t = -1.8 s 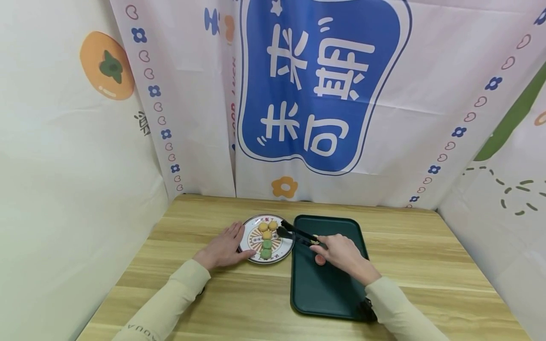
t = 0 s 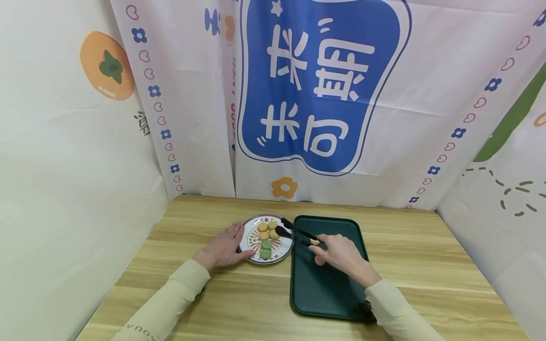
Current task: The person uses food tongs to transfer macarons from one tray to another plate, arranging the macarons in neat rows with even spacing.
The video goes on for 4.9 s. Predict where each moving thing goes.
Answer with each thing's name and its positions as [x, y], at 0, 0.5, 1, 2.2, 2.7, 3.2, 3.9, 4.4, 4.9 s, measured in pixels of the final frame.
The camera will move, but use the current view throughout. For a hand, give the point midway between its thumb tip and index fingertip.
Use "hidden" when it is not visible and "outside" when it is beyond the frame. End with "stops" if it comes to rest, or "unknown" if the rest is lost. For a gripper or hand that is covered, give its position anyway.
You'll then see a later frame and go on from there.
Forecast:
black food tongs: [302, 236] [310, 238] [318, 241] [330, 245] [333, 247] [334, 249] [333, 248] [329, 244] [325, 242]
yellow macaron: [315, 241] [315, 241] [315, 241] [315, 241] [315, 241] [315, 241] [315, 237] [310, 232] [305, 230]
right hand: [305, 243] [316, 251] [322, 251] [333, 253] [336, 255] [338, 259] [338, 260] [334, 257] [328, 256]

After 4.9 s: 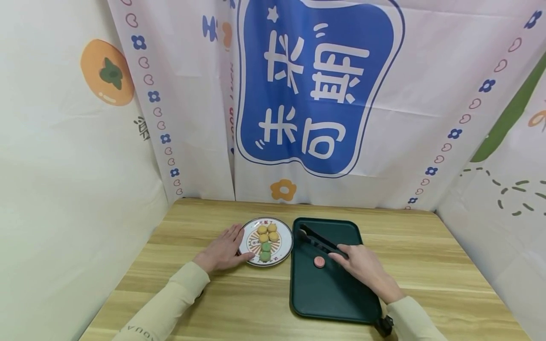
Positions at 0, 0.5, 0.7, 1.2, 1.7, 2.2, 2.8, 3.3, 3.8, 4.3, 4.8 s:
black food tongs: [323, 243] [314, 245] [312, 246] [303, 247] [300, 248] [296, 250] [294, 250] [295, 249] [303, 250] [311, 250] [318, 253]
yellow macaron: [304, 232] [295, 235] [293, 236] [284, 238] [280, 239] [276, 241] stops
right hand: [327, 257] [318, 253] [317, 258] [309, 261] [307, 262] [304, 264] [301, 264] [303, 263] [310, 264] [317, 265] [324, 265]

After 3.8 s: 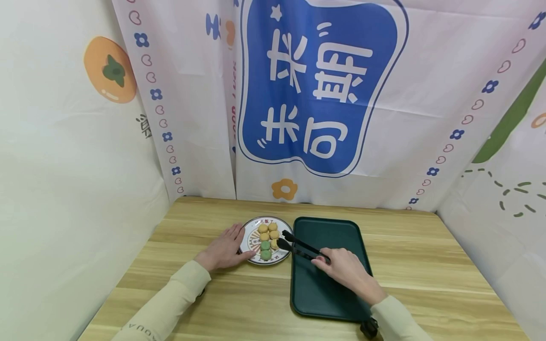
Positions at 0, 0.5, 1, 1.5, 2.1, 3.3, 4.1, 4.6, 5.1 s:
black food tongs: [304, 249] [312, 250] [319, 252] [328, 257] [336, 261] [341, 270] [341, 269] [332, 264] [318, 258]
pink macaron: [320, 262] [320, 262] [320, 262] [320, 262] [320, 262] [320, 262] [319, 256] [311, 250] [297, 246]
right hand: [311, 263] [318, 264] [325, 265] [331, 268] [340, 274] [346, 282] [344, 282] [336, 273] [322, 266]

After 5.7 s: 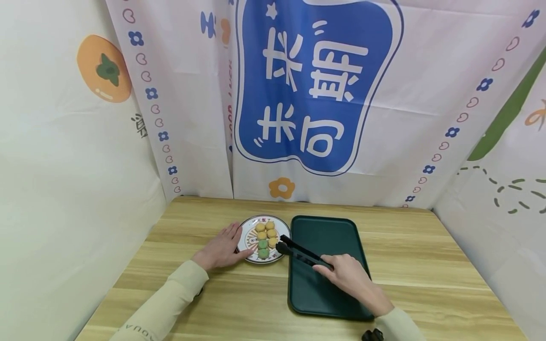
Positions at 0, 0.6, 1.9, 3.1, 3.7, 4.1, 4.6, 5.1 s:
black food tongs: [304, 254] [297, 254] [300, 251] [329, 246] [347, 244] [359, 244] [371, 242] [387, 246]
right hand: [309, 268] [303, 267] [307, 266] [334, 261] [351, 259] [363, 257] [375, 256] [391, 260]

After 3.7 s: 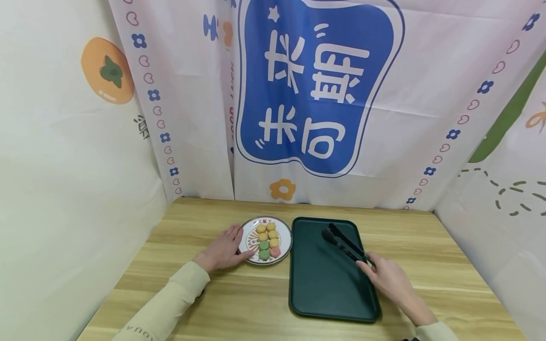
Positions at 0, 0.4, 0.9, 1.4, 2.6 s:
black food tongs: [348, 245] [361, 246] [372, 243] [388, 247] [396, 258]
right hand: [352, 260] [364, 258] [376, 257] [393, 261] [399, 281]

